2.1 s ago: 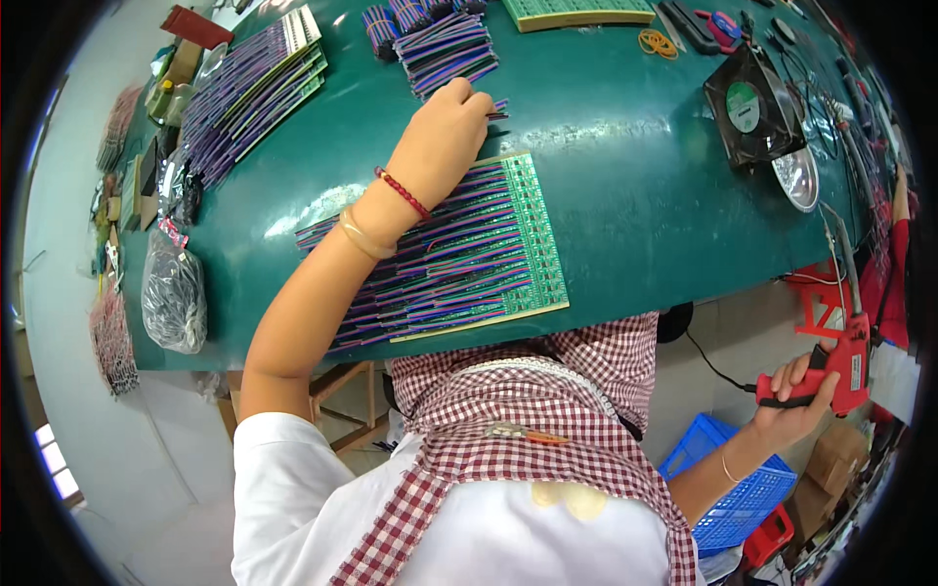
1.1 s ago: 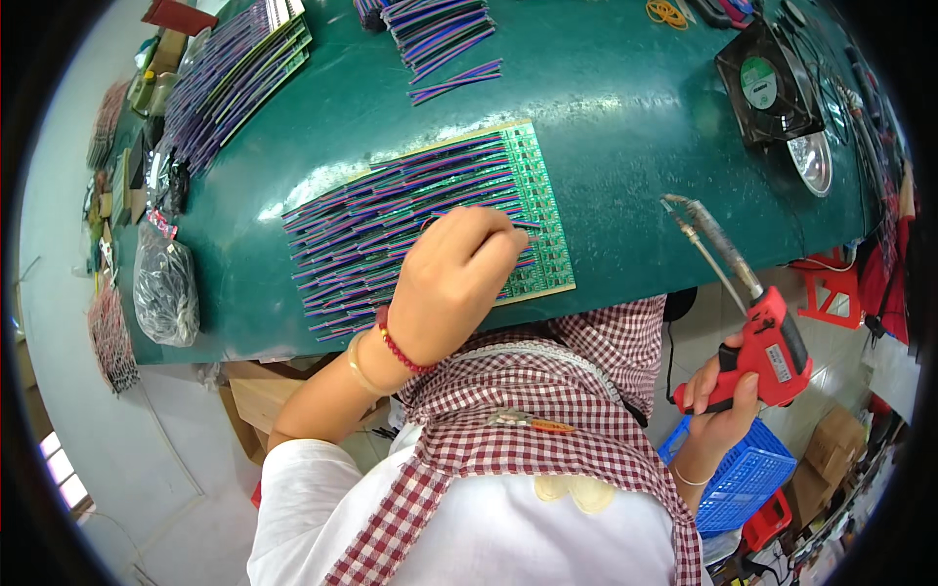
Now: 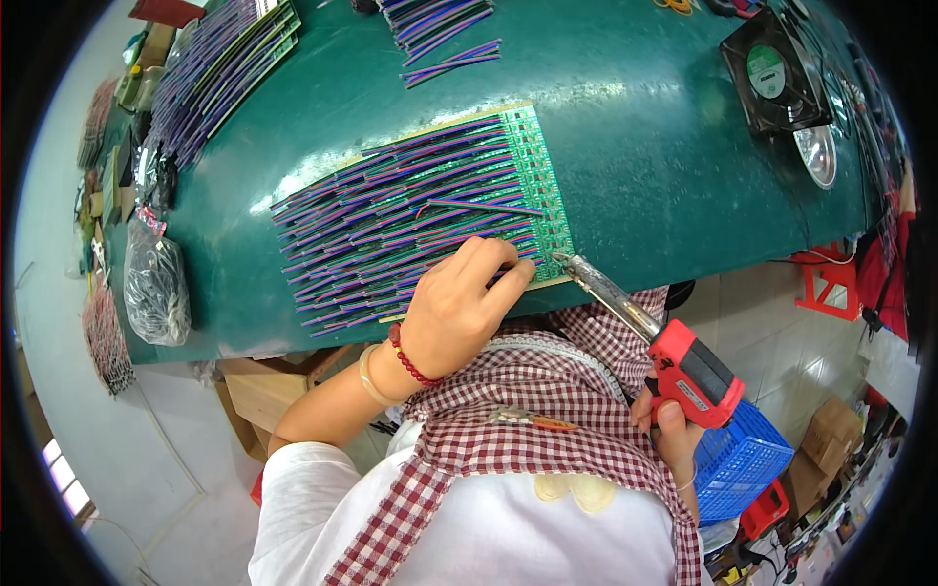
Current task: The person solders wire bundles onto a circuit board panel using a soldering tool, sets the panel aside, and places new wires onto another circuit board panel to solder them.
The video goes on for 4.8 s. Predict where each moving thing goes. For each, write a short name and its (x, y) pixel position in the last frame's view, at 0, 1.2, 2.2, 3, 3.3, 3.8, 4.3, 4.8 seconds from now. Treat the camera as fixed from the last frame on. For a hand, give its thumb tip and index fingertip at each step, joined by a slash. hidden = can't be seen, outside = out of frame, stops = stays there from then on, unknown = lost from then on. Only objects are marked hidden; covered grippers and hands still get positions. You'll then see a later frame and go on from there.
red soldering gun: (677, 356) (667, 361) (675, 371) (707, 367) (691, 372) (666, 369) stops
purple multicolour ribbon wire: (484, 207) (484, 207) (484, 207) (497, 208) (496, 272) (502, 277) stops
left hand: (508, 283)/(526, 266) (508, 283)/(524, 269) (508, 287)/(526, 270) (514, 216)/(518, 211) (514, 286)/(527, 276) (510, 290)/(526, 278) stops
right hand: (665, 406)/(652, 374) (645, 408)/(636, 405) (648, 413)/(638, 414) (688, 412)/(676, 365) (677, 421)/(663, 384) (650, 414)/(644, 382) (642, 415)/(638, 407) (642, 419)/(637, 413)

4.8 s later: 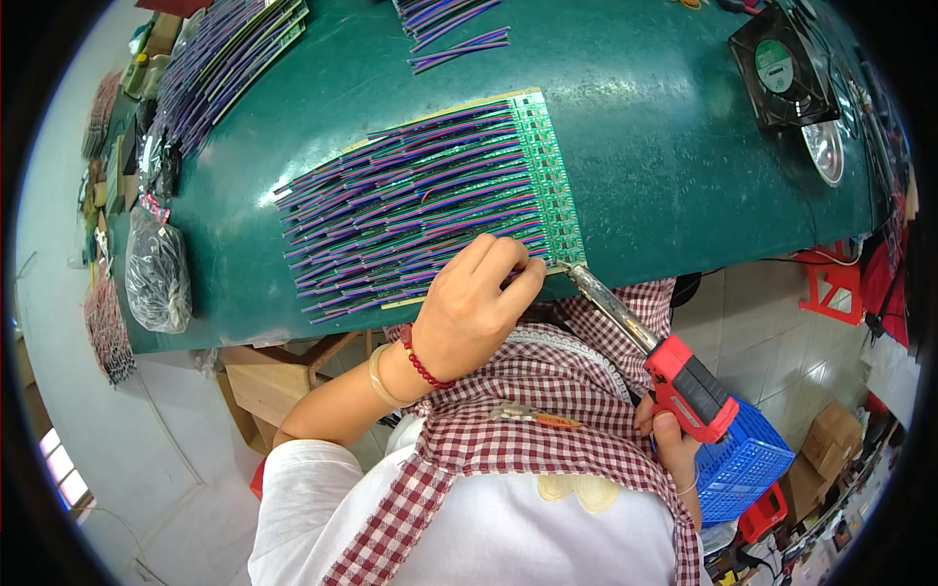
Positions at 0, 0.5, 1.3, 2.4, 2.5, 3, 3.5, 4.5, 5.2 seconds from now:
red soldering gun: (676, 371) (681, 371) (678, 372) (840, 350) (869, 342) (855, 254) (868, 306) (868, 268) (880, 352)
circuit board panel covered with wires: (435, 209) (435, 209) (435, 209) (439, 203) (438, 204) (434, 220) (148, 59) (222, 41) (222, 41)
left hand: (520, 283)/(534, 268) (521, 285)/(536, 266) (517, 284)/(536, 269) (517, 283)/(537, 268) (517, 285)/(535, 267) (501, 298)/(526, 235) unknown
right hand: (649, 414)/(643, 409) (656, 412)/(648, 408) (648, 416)/(642, 415) (822, 383)/(812, 334) (847, 367)/(843, 318) (843, 256)/(836, 243) (855, 298)/(852, 281) (857, 261)/(852, 246) (869, 358)/(867, 323)

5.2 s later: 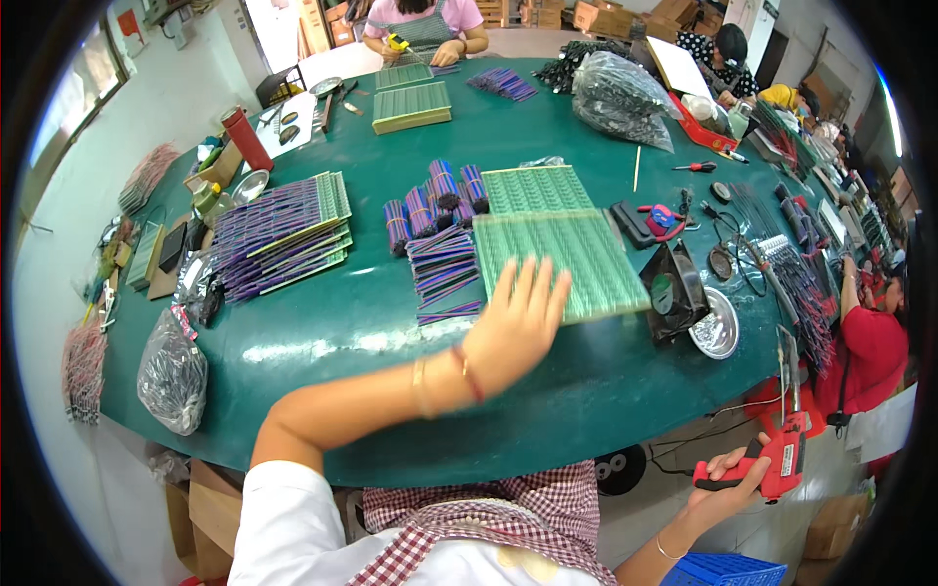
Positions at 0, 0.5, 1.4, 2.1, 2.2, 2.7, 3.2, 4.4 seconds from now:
red soldering gun: (784, 447) (630, 401) (632, 401) (659, 406) (674, 403) (592, 402) (541, 410) (548, 417)
green circuit board panel: (560, 265) (516, 407) stops
small bunch of purple wires: hidden (455, 307) (417, 420) (412, 429) stops
purple multicolour ribbon wire: hidden hidden hidden (420, 412) (416, 402) (414, 370) stops
left hand: (540, 316)/(560, 274) (465, 314)/(465, 263) (408, 430)/(421, 403) (418, 405)/(414, 402) (416, 401)/(412, 397) (426, 373)/(428, 365) stops
right hand: (769, 458)/(765, 436) (618, 423)/(602, 406) (621, 423)/(603, 406) (647, 428)/(632, 410) (659, 427)/(644, 408) (575, 435)/(572, 418) (528, 445)/(529, 437) (532, 454)/(534, 439)

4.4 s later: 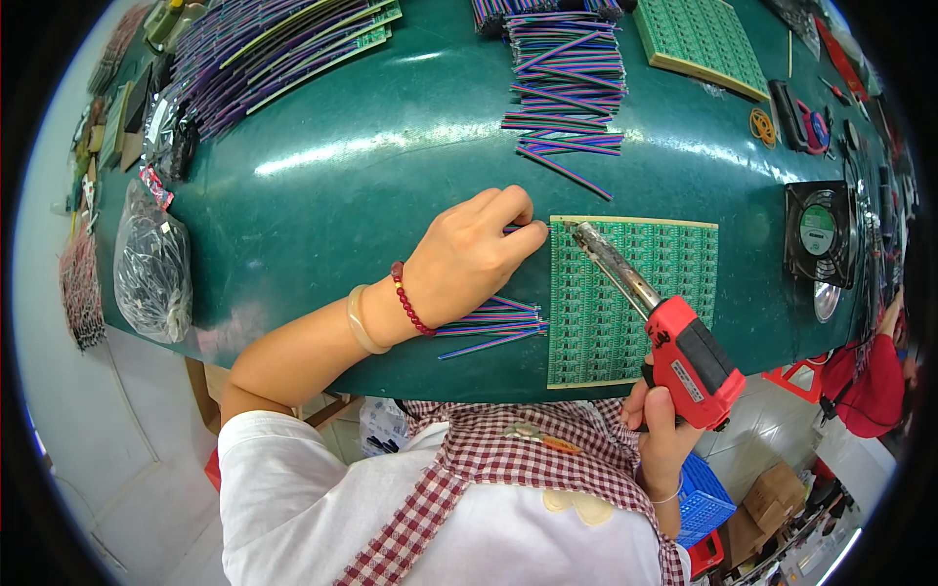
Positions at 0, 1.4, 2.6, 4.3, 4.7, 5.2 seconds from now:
red soldering gun: (680, 340) (697, 349) (680, 351) (668, 354) stops

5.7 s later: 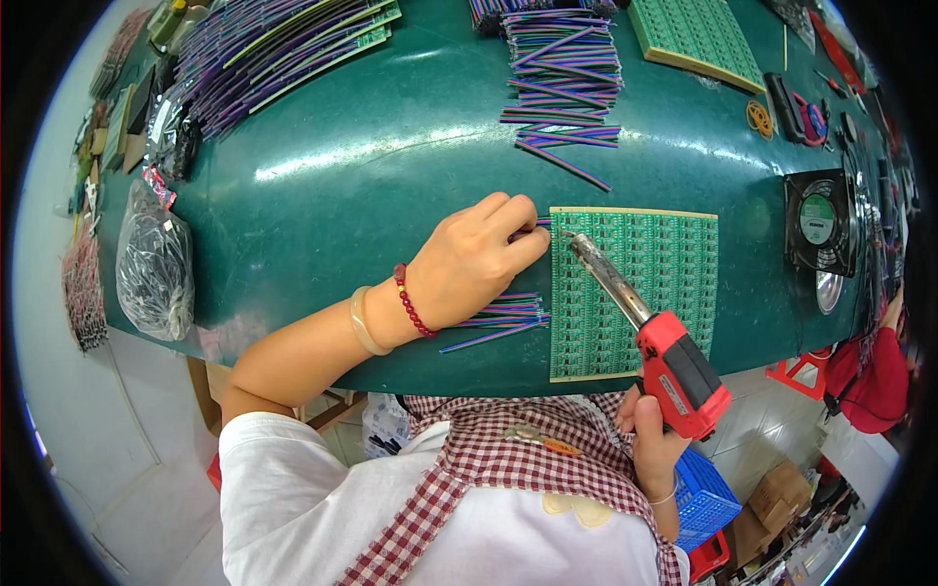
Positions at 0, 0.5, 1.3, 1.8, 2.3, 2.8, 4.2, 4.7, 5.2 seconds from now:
red soldering gun: (668, 353) (664, 351) (758, 357) (787, 413) (769, 473) (824, 457) (783, 448) hidden (800, 494)
purple multicolour ribbon wire: (516, 236) (517, 235) hidden hidden hidden hidden (478, 237) stops
left hand: (520, 247)/(537, 238) (521, 248)/(535, 239) (534, 253)/(541, 240) (546, 245)/(550, 237) (553, 240)/(558, 231) (526, 221)/(534, 218) (215, 90)/(205, 79) (299, 96)/(307, 83) (335, 97)/(334, 88)
right hand: (636, 398)/(640, 374) (636, 397)/(641, 364) (726, 384)/(726, 356) (760, 431)/(759, 398) (756, 480)/(755, 450) (811, 452)/(816, 429) (782, 441)/(780, 427) unknown

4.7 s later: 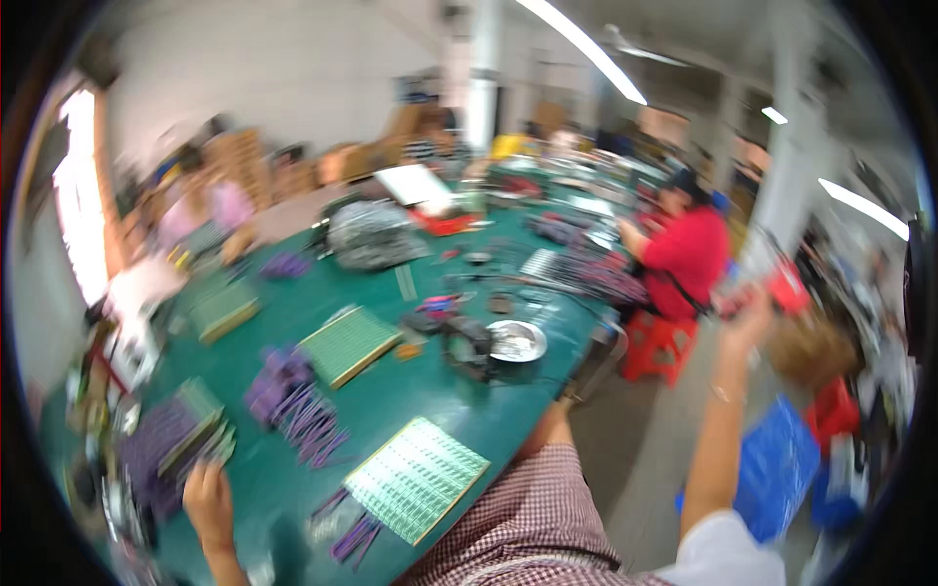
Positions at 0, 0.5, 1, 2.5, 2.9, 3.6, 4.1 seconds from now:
red soldering gun: (780, 284) (705, 360) (680, 339) (649, 382) (639, 380) (571, 393) (502, 417)
left hand: (219, 474)/(220, 467) (232, 481)/(230, 475) (225, 483)/(223, 483) (362, 517)/(353, 517) (362, 520)/(357, 516) (361, 510)/(355, 506) (375, 511)/(372, 507)
right hand: (755, 284)/(747, 294) (691, 366)/(680, 375) (661, 347)/(657, 340) (625, 393)/(629, 377) (614, 395)/(617, 377) (555, 419)/(554, 403) (499, 441)/(489, 434)

